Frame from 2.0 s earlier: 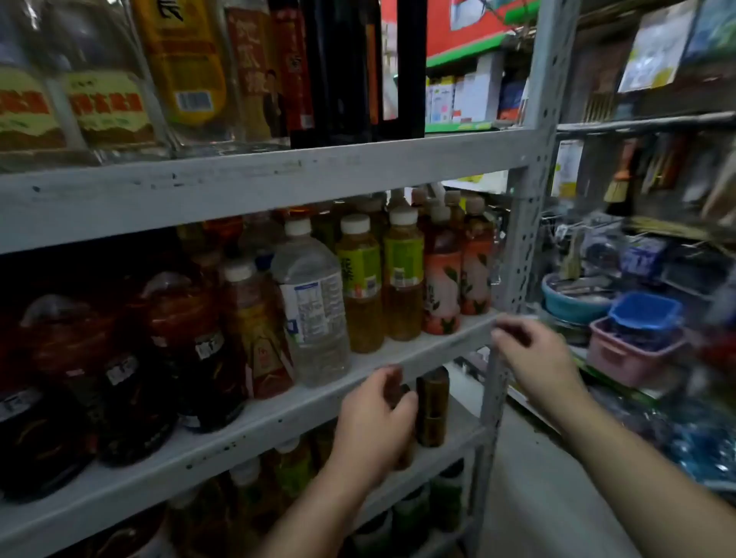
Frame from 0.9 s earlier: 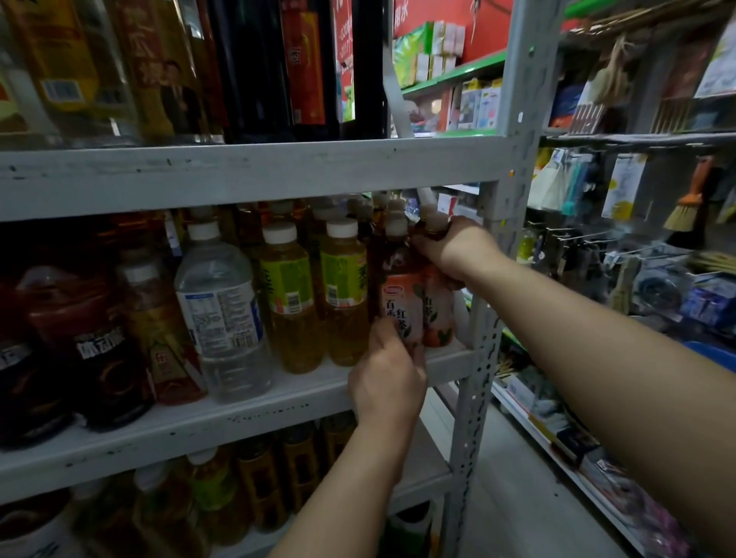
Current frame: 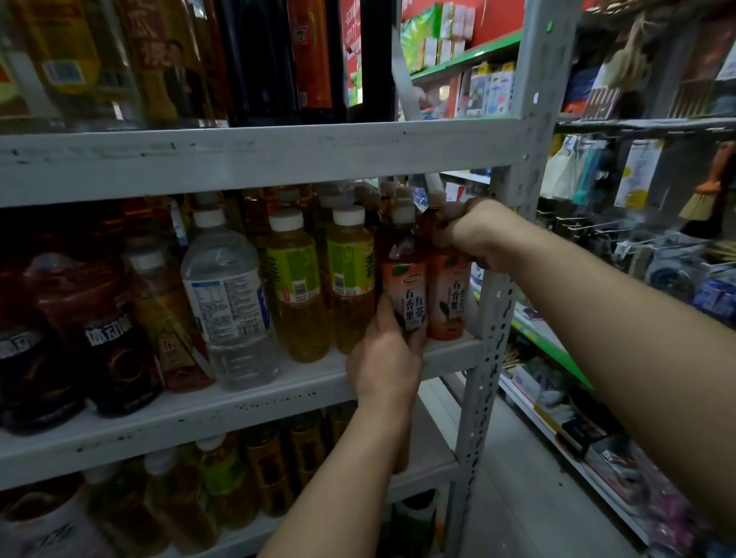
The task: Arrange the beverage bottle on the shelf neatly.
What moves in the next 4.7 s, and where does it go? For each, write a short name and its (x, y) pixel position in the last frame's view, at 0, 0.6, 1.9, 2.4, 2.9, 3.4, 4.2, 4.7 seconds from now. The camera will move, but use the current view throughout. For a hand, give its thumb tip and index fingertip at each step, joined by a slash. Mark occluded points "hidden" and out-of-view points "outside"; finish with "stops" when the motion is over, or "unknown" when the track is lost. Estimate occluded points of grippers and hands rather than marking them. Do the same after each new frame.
pink-label tea bottle: (404, 280) (401, 279) (368, 298) stops
pink-label tea bottle: (449, 276) (445, 276) (431, 263) stops
green-label jasmine tea bottle: (351, 278) (351, 278) (349, 280) (303, 300) stops
green-label jasmine tea bottle: (297, 285) (297, 285) (297, 285) (291, 286) (293, 291) (282, 298) stops
left hand: (420, 321)/(380, 287) (417, 324)/(386, 287) (356, 345)/(338, 303) (310, 354)/(298, 310) (239, 363)/(231, 333) (236, 361)/(202, 318) (231, 382)/(221, 339) (221, 311)/(174, 248)
right hand: (432, 239)/(434, 231) (437, 237)/(449, 232) (331, 221)/(337, 198) (253, 224)/(293, 218) (260, 230)/(277, 211) (268, 221)/(279, 211) (182, 245)/(210, 229) (215, 256)/(207, 221)

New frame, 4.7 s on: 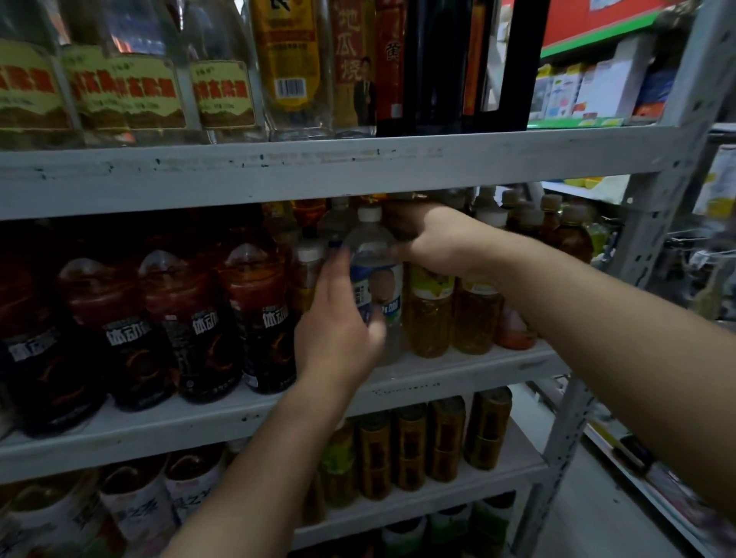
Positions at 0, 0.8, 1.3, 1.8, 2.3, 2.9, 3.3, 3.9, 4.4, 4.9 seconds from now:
green-label jasmine tea bottle: (430, 290) (429, 288) (432, 287) (445, 287) (433, 284) stops
small amber energy drink bottle: (308, 282) (308, 282) (328, 339) (333, 341) (331, 340) (314, 314) stops
left hand: (381, 300)/(346, 242) (384, 264)/(369, 238) (395, 279)/(370, 245) (417, 283)/(400, 252) (405, 281)/(407, 262) (255, 366)/(230, 344) (286, 370)/(247, 350) (280, 379)/(243, 346) (227, 339)/(147, 321) (228, 337)/(145, 317)
right hand: (380, 250)/(368, 219) (411, 235)/(421, 216) (413, 246)/(419, 224) (423, 242)/(435, 221) (425, 247)/(434, 200) (333, 278)/(323, 254) (212, 238)/(241, 238) (208, 259)/(246, 247) (227, 272)/(258, 234) (274, 359)/(279, 332)

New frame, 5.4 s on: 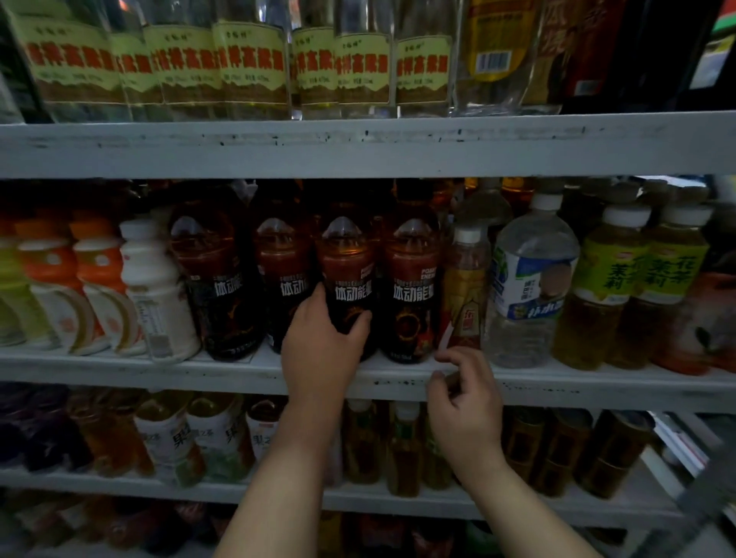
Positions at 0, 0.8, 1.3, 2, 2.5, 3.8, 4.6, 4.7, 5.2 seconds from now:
left hand: (367, 308)/(326, 278) (320, 309)/(255, 279) (309, 316)/(278, 288) (253, 321)/(184, 290) (260, 317)/(215, 278) (202, 486)/(188, 483) (173, 404)/(145, 390) (171, 406)/(156, 389) (174, 417)/(161, 406)
right hand: (433, 368)/(432, 355) (381, 381)/(374, 373) (371, 391)/(363, 385) (295, 399)/(281, 401) (292, 414)/(279, 418) (328, 502)/(321, 489) (195, 395)/(200, 407) (191, 393)/(197, 412) (189, 415)/(211, 398)

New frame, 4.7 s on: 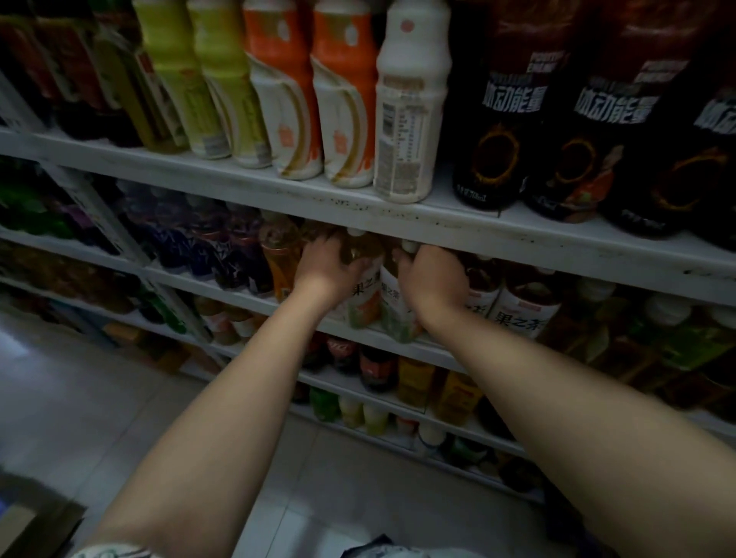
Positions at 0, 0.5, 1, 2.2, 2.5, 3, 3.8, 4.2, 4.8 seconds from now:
green-necked tea bottle with leaf label: (579, 329) (579, 329) (579, 329) (579, 329) (579, 329) (592, 334) (580, 336) (579, 335) (570, 328)
green-necked tea bottle with leaf label: (633, 343) (633, 343) (633, 343) (633, 343) (633, 343) (635, 347) (619, 347) (615, 344) (619, 339)
small lime-label jasmine tea bottle: (716, 343) (716, 343) (716, 343) (716, 343) (716, 343) (716, 343) (716, 343) (716, 343) (700, 356)
left hand: (369, 253)/(345, 233) (371, 265)/(352, 251) (358, 280)/(353, 241) (375, 291)/(351, 250) (534, 346)/(526, 321) (615, 306)/(587, 294) (600, 295)/(597, 289) (610, 304)/(600, 294) (605, 375)/(590, 337)
right hand: (397, 243)/(410, 264) (392, 266)/(406, 253) (386, 267)/(398, 272) (523, 367)/(520, 346) (668, 352)/(675, 344) (650, 312)/(658, 313) (652, 310)/(641, 308) (656, 317)/(654, 308) outside

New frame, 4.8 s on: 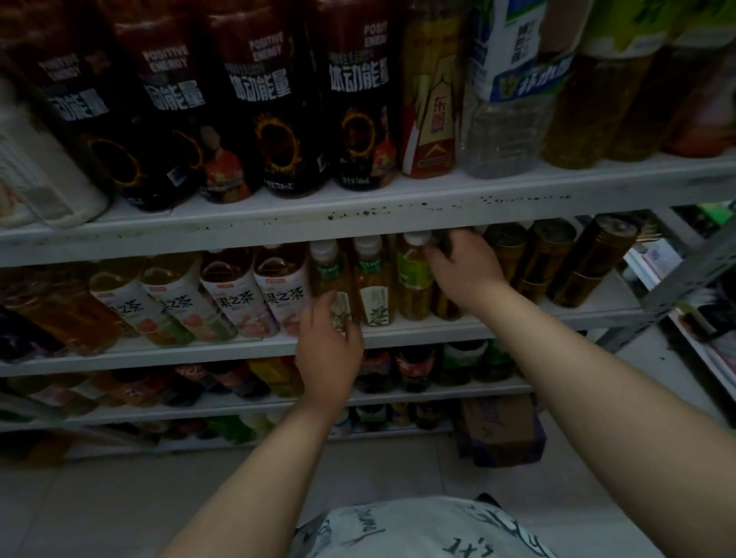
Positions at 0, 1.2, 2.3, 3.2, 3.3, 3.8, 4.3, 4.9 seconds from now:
small lime-label jasmine tea bottle: (415, 276) (394, 279) stops
stack of two gold cans: (592, 260) (592, 260) (592, 260) (592, 260) (593, 260) (596, 260) (593, 260) (573, 262)
left hand: (350, 318)/(331, 290) (455, 334)/(443, 316) (493, 357)/(489, 338) (486, 332)/(480, 316) (485, 338)/(479, 324) (470, 347)/(474, 341) (505, 342)/(509, 336) (494, 351)/(497, 345)
right hand: (424, 242)/(427, 233) (554, 332)/(560, 317) (521, 299)/(537, 269) (565, 297)/(596, 291) (575, 285)/(620, 278) (579, 286)/(599, 252) (568, 284)/(593, 259) (553, 296)/(578, 278)

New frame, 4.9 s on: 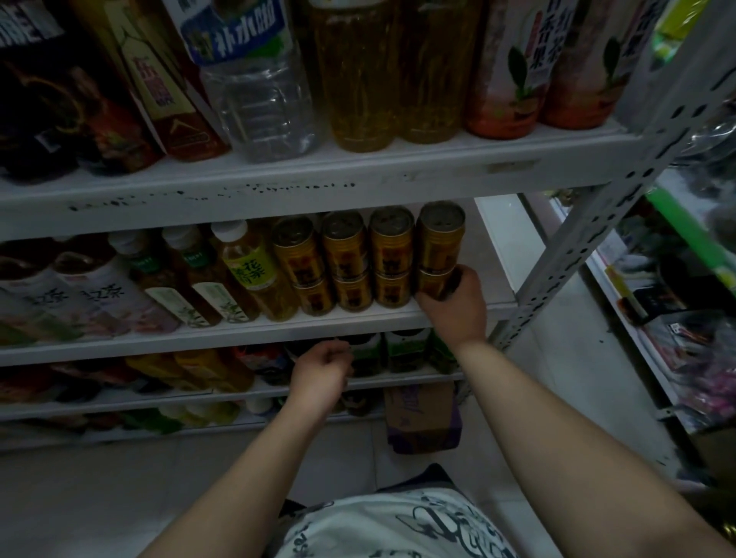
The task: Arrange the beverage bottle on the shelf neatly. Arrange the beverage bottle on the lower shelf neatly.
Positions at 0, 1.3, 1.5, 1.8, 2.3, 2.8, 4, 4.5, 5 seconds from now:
large green tea bottle: (444, 354) (444, 354) (444, 354) (437, 345) (441, 349) (448, 338) (449, 329) stops
left hand: (347, 351)/(350, 344) (342, 366)/(347, 359) (340, 360)/(342, 346) (352, 358)/(345, 333) (364, 348)/(360, 329) (373, 373)/(369, 352) (376, 377)/(372, 353) (366, 385)/(364, 364) (282, 396)/(276, 385)
right hand: (414, 291)/(441, 271) (475, 312)/(474, 296) (467, 357)/(477, 335) (443, 332)/(468, 304) (438, 354)/(473, 331) (431, 358)/(470, 343) (419, 364)/(433, 355) (400, 372)/(411, 361) (292, 372)/(309, 352)

